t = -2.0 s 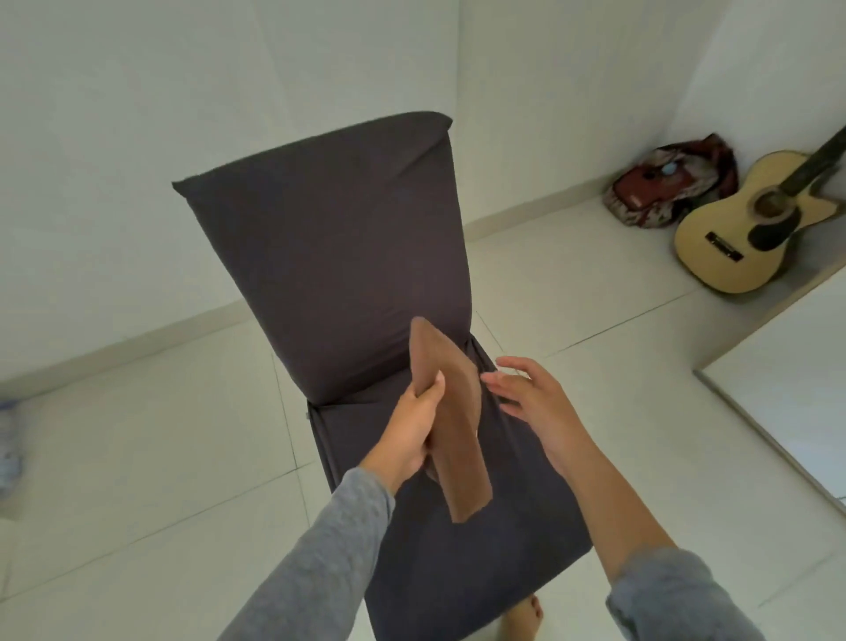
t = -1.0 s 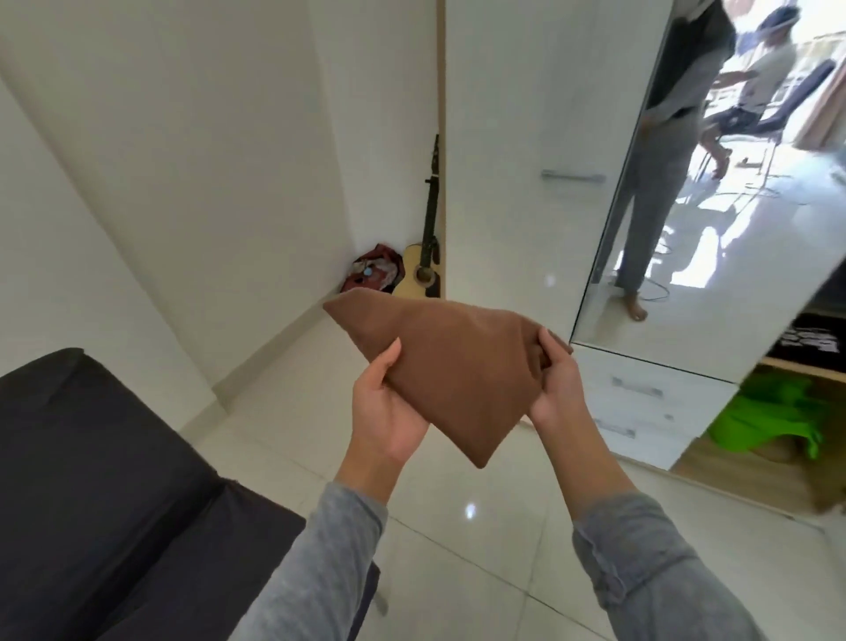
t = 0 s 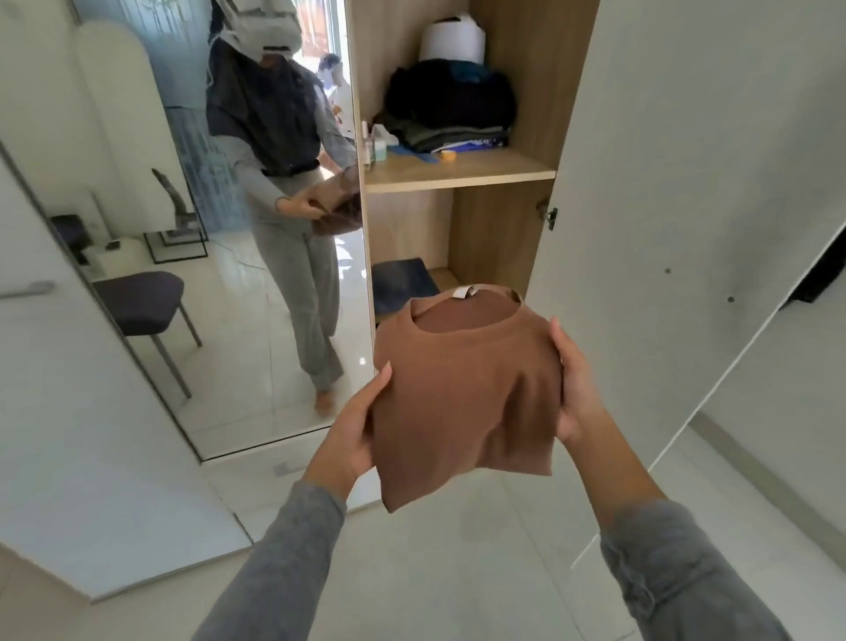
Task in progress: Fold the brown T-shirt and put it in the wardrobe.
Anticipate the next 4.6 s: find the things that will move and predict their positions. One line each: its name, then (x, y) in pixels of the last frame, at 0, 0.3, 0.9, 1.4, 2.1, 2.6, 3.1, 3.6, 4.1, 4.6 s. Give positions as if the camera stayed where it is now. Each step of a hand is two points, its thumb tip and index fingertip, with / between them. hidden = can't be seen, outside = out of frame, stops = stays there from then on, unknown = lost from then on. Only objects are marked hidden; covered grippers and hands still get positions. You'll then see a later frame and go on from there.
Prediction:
brown T-shirt: (465, 394) (456, 372) (475, 317) (431, 309) (434, 291) (430, 285) (424, 350) (424, 328) (423, 291) (422, 338)
left hand: (400, 373)/(413, 377) (412, 326)/(425, 347) (447, 307)/(450, 304) (399, 276)/(400, 282) (433, 323)/(449, 332) (379, 290)/(374, 292) (391, 373)/(389, 377) (389, 326)/(387, 330) (378, 295)/(372, 300) (389, 359)/(379, 353)
right hand: (538, 324)/(508, 326) (498, 314)/(491, 320) (507, 275)/(499, 264) (455, 268)/(445, 269) (457, 252)/(445, 252) (459, 248)/(453, 251) (462, 333)/(463, 340) (457, 316)/(457, 316) (458, 281)/(457, 280) (465, 334)/(465, 340)

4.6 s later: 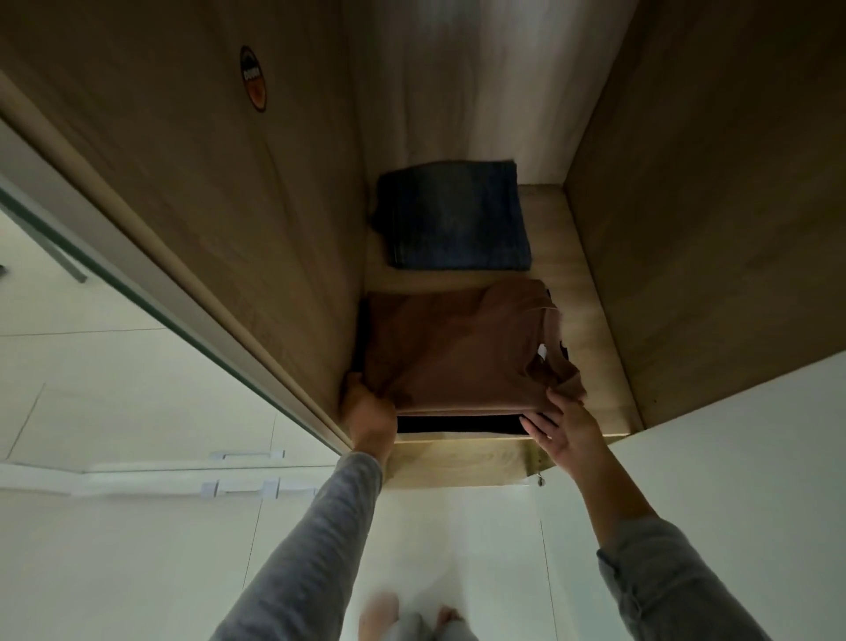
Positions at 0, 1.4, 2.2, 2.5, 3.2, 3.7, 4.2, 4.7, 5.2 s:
brown T-shirt: (463, 350) (461, 364) (448, 472) (448, 472) (448, 472) (448, 472) (448, 472) hidden hidden
left hand: (375, 407)/(365, 380) (418, 412)/(399, 379) outside/(430, 596) unknown
right hand: (542, 393)/(540, 391) (519, 419)/(528, 377) unknown

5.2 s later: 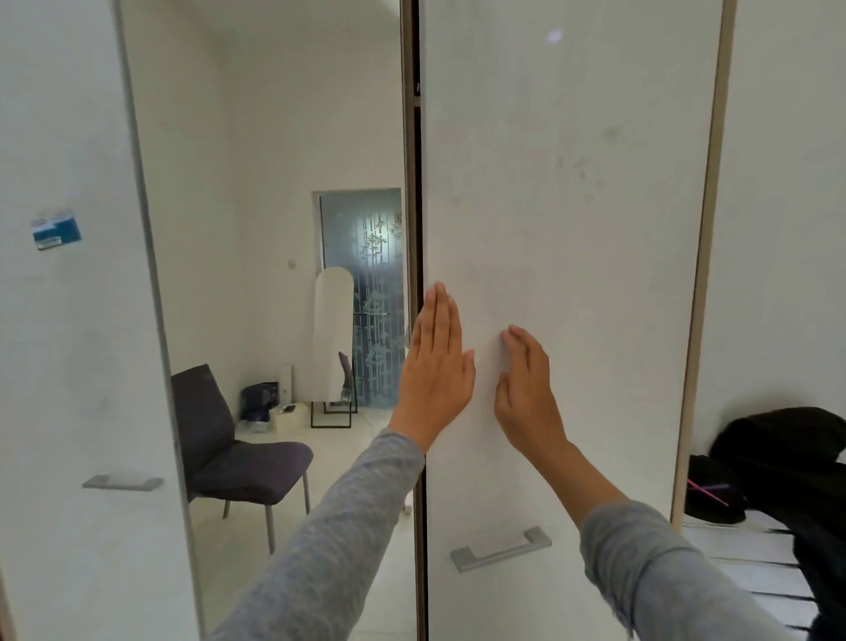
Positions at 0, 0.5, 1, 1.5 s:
white wardrobe door: (566, 311) (558, 295) (554, 305) (549, 307)
left hand: (468, 349)/(442, 298) (452, 335)/(433, 297) stops
right hand: (505, 370)/(507, 329) (485, 342)/(488, 305) (481, 344)/(490, 309) (483, 339)/(508, 306)

